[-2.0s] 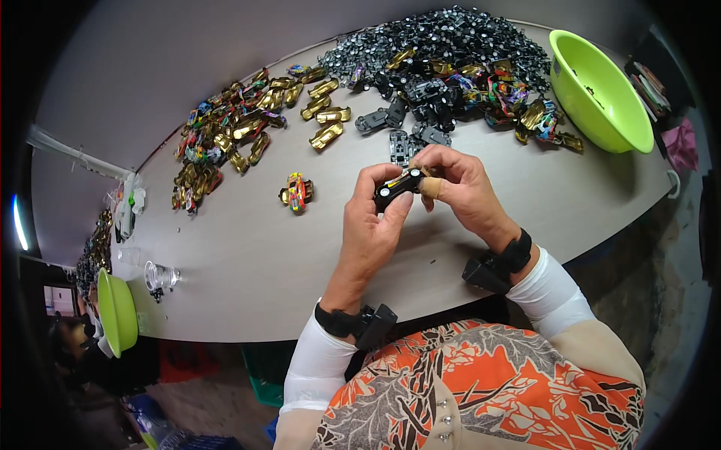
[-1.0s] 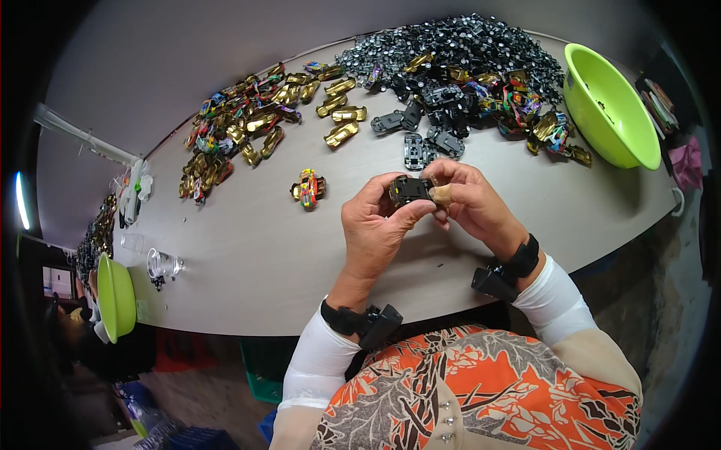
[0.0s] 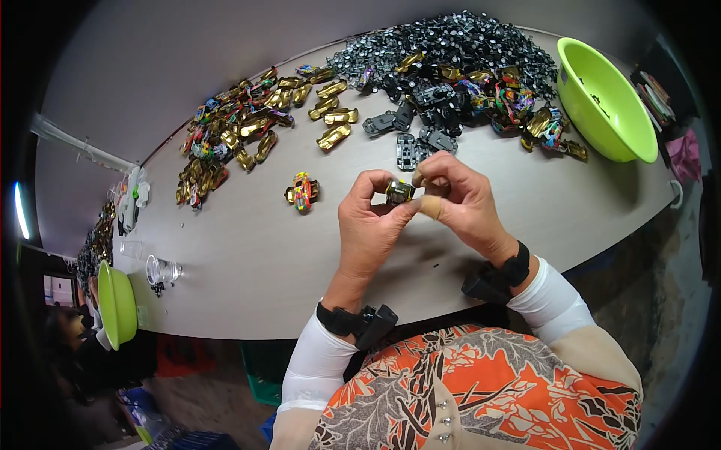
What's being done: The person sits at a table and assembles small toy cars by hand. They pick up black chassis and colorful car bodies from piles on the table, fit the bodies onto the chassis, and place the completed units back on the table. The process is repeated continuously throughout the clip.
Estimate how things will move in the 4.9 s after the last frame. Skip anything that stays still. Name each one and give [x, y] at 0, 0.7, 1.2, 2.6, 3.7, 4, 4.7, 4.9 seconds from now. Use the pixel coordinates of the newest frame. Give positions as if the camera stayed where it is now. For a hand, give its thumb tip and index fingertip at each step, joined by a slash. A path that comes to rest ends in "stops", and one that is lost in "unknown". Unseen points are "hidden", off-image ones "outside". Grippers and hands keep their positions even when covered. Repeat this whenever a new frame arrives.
black and gold toy car: [399, 192] [417, 188] [417, 193] [402, 204] [405, 207] [404, 211] [401, 203] [408, 208]
small metal hand tool: hidden [440, 187] [440, 192] [428, 198] hidden hidden [432, 187] [434, 196]
left hand: [416, 201]/[397, 183] [422, 208]/[408, 183] [422, 215]/[414, 174] [415, 211]/[412, 194] [409, 212]/[411, 202] [409, 214]/[411, 204] [404, 201]/[403, 186] [410, 209]/[414, 197]
right hand: [418, 200]/[423, 181] [424, 198]/[423, 183] [429, 201]/[425, 188] [432, 202]/[431, 203] [429, 209]/[420, 207] [425, 211]/[414, 203] [434, 194]/[432, 191] [435, 201]/[431, 196]

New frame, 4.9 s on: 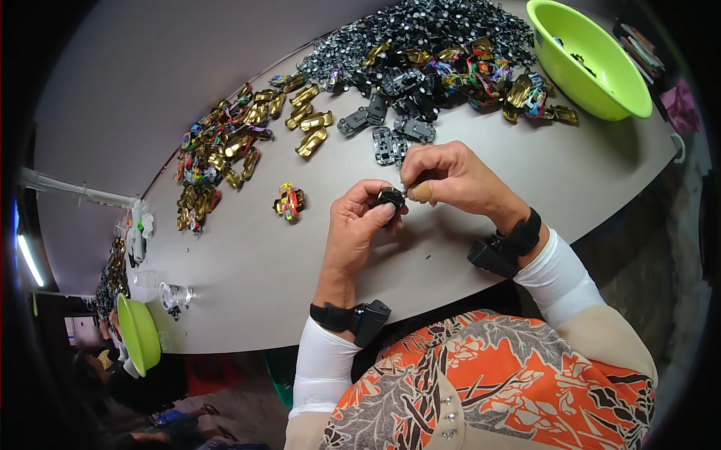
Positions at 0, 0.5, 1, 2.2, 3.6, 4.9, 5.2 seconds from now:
black and gold toy car: [390, 204] [394, 210] [322, 311] hidden hidden hidden hidden
red and yellow toy car body: [288, 202] [288, 202] [288, 202] [336, 177] [433, 139] [403, 179] [399, 183]
black toy car chassis: [400, 150] [400, 150] [400, 150] [413, 184] [420, 214] [391, 173] [391, 184]
small metal hand tool: [412, 188] [420, 161] [426, 140] hidden hidden hidden hidden
left hand: [391, 204]/[395, 191] [397, 212]/[402, 204] [323, 315]/[324, 300] [341, 178]/[331, 163] [410, 218]/[401, 198] [379, 181]/[380, 165] [386, 189]/[381, 161]
right hand: [414, 192]/[409, 189] [408, 202]/[401, 197] [425, 151]/[416, 138] [415, 168]/[414, 154] [426, 142]/[420, 130] [404, 181]/[395, 166] [400, 185]/[392, 170]

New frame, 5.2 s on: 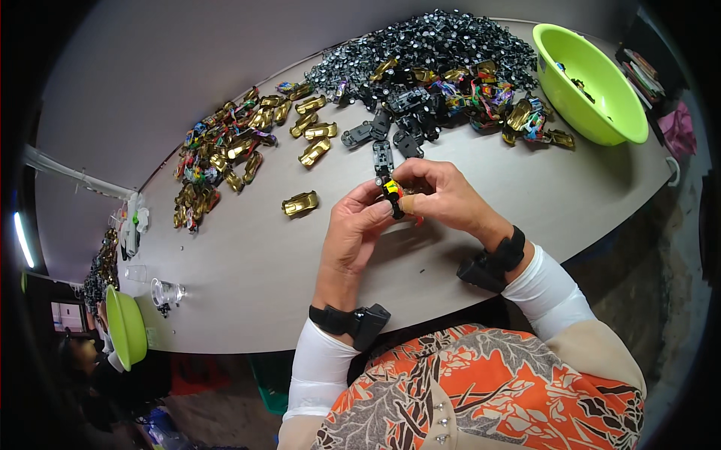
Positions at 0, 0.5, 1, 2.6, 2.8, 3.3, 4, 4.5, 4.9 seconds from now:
red and yellow toy car body: [400, 198] [405, 177] [394, 185] [398, 197] [395, 197] [393, 207] [389, 212] [404, 212] [394, 219]
black toy car chassis: [391, 198] [378, 193] [385, 196] [391, 207] [387, 208] [391, 215] [382, 210] [397, 217] [391, 223]
left hand: [387, 202]/[383, 175] [375, 199]/[365, 167] [385, 201]/[376, 170] [407, 217]/[396, 191] [404, 220]/[397, 197] [409, 224]/[403, 209] [383, 199]/[388, 191] [400, 217]/[404, 206] [399, 225]/[402, 219]
right hand: [401, 200]/[393, 184] [404, 184]/[403, 156] [405, 195]/[398, 169] [416, 195]/[410, 192] [419, 200]/[414, 198] [412, 210]/[404, 206] [415, 190]/[411, 186] [417, 210]/[411, 207] [406, 223]/[409, 222]

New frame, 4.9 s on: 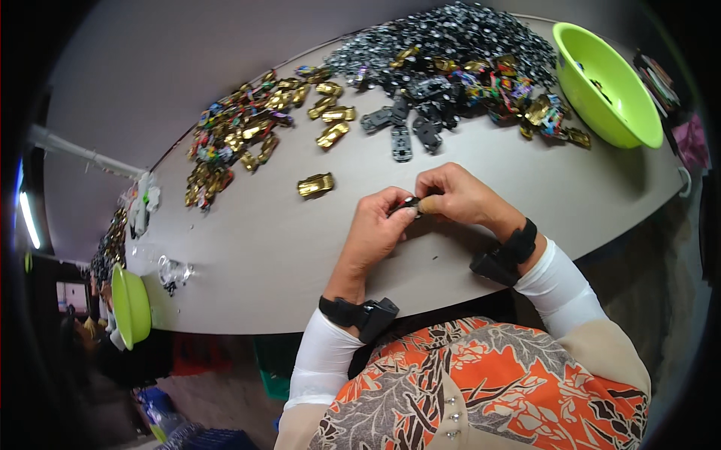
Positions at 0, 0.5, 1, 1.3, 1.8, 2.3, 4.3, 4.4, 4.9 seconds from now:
red and yellow toy car body: [408, 204] [385, 233] [300, 362] hidden hidden hidden hidden hidden hidden
black toy car chassis: [404, 208] [379, 235] [296, 364] hidden hidden hidden hidden hidden hidden
gold and dark toy car body: [315, 184] [315, 184] [315, 184] [315, 184] [341, 164] [380, 164] [395, 166] [397, 161] [398, 158]
black toy car chassis: [401, 143] [401, 143] [396, 144] [397, 148] [398, 168] [373, 164] stops
small metal hand tool: [420, 189] [416, 198] [408, 145] hidden hidden hidden hidden hidden hidden
left hand: [412, 210]/[416, 205] [382, 226]/[387, 213] [298, 360]/[293, 350] [284, 289]/[287, 283] [346, 174]/[343, 159] [379, 167]/[386, 157] [376, 179]/[368, 145] stops
right hand: [420, 209]/[423, 208] [417, 202]/[411, 193] [404, 146]/[404, 133] [408, 156]/[403, 145] [419, 174]/[409, 159] [394, 186]/[390, 162] [398, 171]/[394, 144] stops

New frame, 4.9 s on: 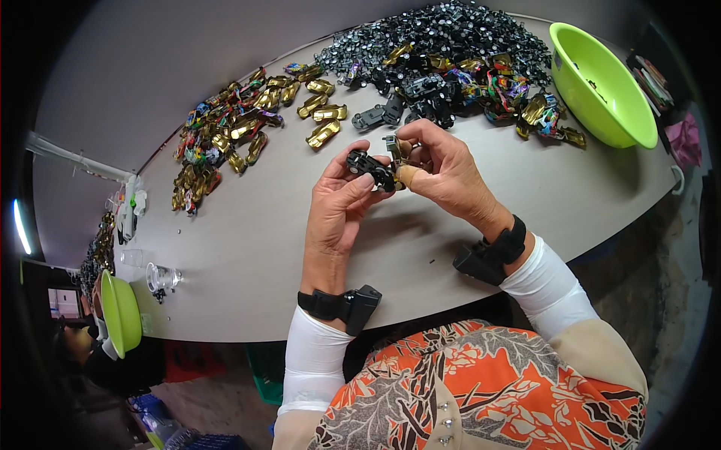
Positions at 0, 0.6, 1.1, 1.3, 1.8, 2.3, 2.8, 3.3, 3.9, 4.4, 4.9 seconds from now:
gold and dark toy car body: [395, 160] [385, 173] [388, 172] [391, 172] [393, 177] [397, 190] [391, 195] [384, 181] [355, 173] [393, 191] [398, 197]
black toy car chassis: [371, 170] [380, 179] [383, 174] [385, 174] [387, 182] [393, 198] [388, 200] [381, 184] [357, 185] [388, 200] [393, 203]
left hand: [371, 176]/[364, 144] [382, 183]/[381, 156] [385, 177]/[391, 153] [386, 176]/[390, 154] [384, 181]/[388, 158] [401, 202]/[400, 186] [403, 207]/[402, 196] [380, 186]/[373, 168] [387, 189]/[375, 166] [398, 195]/[403, 190] [408, 208]/[410, 202]
right hand: [397, 169]/[396, 146] [398, 185]/[384, 161] [399, 179]/[390, 160] [399, 180]/[390, 162] [398, 185]/[394, 166] [419, 190]/[417, 190] [408, 197]/[406, 194] [418, 172]/[413, 164] [423, 183]/[414, 178] [418, 181]/[415, 179] [413, 198]/[407, 195]

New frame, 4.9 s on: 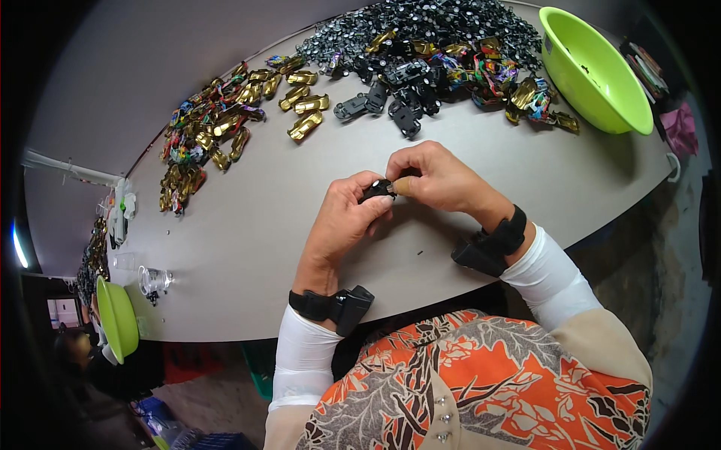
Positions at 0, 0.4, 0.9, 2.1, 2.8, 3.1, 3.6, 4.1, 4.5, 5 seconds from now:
gold and dark toy car body: [381, 188] [364, 210] [289, 358] hidden hidden hidden hidden hidden hidden hidden
black toy car chassis: [377, 193] [360, 218] [287, 362] hidden hidden hidden hidden hidden hidden hidden
black toy car chassis: [404, 119] [404, 119] [404, 119] [390, 165] [363, 172] [357, 170] [365, 179] [351, 174] [374, 172] [370, 169]
red and yellow car body with gold inside: [304, 126] [304, 126] [304, 126] [323, 177] [372, 169] [368, 166] [375, 181] [389, 162] [375, 166] [374, 163]
small metal hand tool: [388, 180] [382, 190] [435, 112] hidden hidden hidden hidden hidden [395, 167] [400, 166]
left hand: [393, 199]/[396, 192] [369, 212]/[373, 207] [294, 362]/[292, 350] [328, 170]/[321, 158] [356, 159]/[363, 142] [340, 156]/[356, 137] [347, 157]/[368, 137] [336, 155]/[350, 151] [362, 164]/[373, 147] [365, 167]/[376, 144]
right hand: [398, 188]/[392, 185] [388, 192]/[383, 187] [432, 120]/[428, 116] [400, 167]/[389, 148] [384, 167]/[381, 153] [379, 173]/[372, 152] [382, 180]/[373, 147] [392, 158]/[388, 140] [390, 173]/[382, 153] [394, 171]/[383, 147]

